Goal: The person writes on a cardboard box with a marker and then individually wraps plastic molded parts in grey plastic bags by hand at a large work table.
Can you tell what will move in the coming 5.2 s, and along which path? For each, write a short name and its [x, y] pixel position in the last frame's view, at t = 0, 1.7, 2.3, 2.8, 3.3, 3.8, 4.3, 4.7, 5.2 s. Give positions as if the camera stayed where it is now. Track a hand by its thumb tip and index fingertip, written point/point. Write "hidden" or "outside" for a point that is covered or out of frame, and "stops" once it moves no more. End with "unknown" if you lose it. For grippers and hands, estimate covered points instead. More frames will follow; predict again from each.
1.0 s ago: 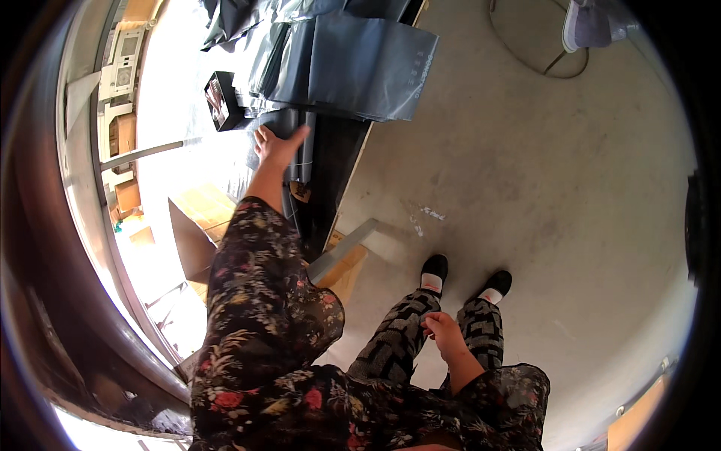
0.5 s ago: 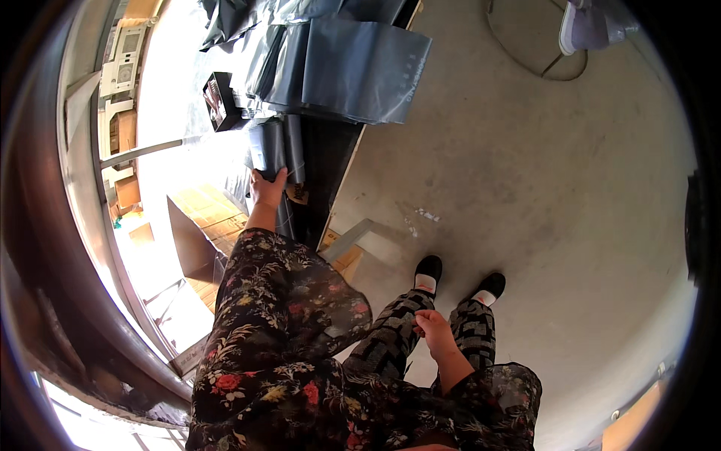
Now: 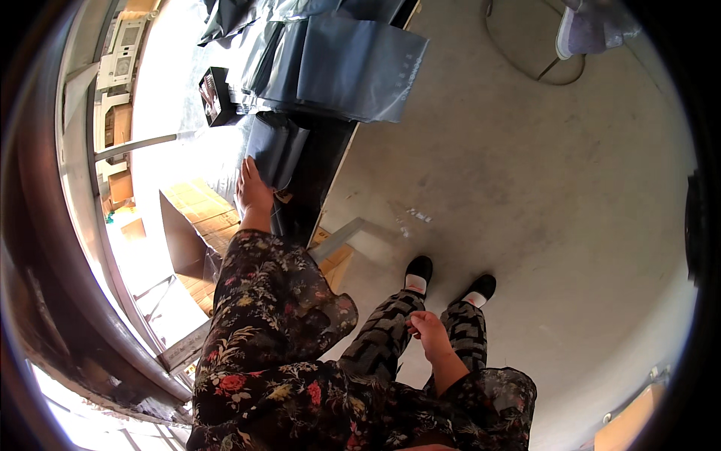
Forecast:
grey plastic bag: hidden [246, 157] [244, 156] [231, 163] [259, 235] [326, 363] [232, 416] outside outside
left hand: [268, 187]/[245, 157] [302, 164]/[264, 162] [261, 164]/[263, 166] [207, 190]/[215, 186] [183, 256]/[189, 237] [302, 421]/[327, 417] [220, 437]/[226, 433] outside outside
right hand: [414, 316]/[410, 315] [407, 314]/[405, 313] [403, 311]/[401, 313] [371, 283]/[379, 261] [254, 239]/[262, 171] [378, 316]/[372, 293] [290, 401]/[282, 385] [256, 437]/[257, 430] outside

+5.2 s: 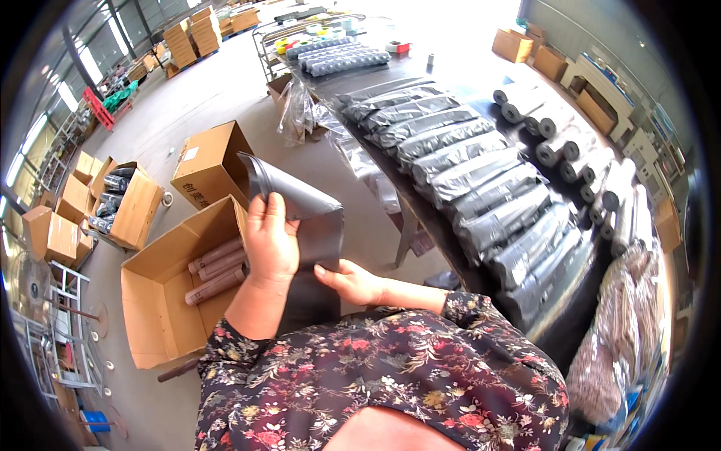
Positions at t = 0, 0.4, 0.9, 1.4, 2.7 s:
grey plastic bag: [306, 231] [280, 136] [330, 65] [381, 87] [377, 68]
left hand: [272, 198]/[280, 185] [229, 144]/[237, 139] [302, 104]/[309, 103] [353, 93]/[348, 96] [350, 73]/[363, 70]
right hand: [315, 266]/[303, 278] [295, 122]/[282, 137] [359, 42]/[351, 47] [414, 85]/[420, 93] [363, 75]/[366, 83]

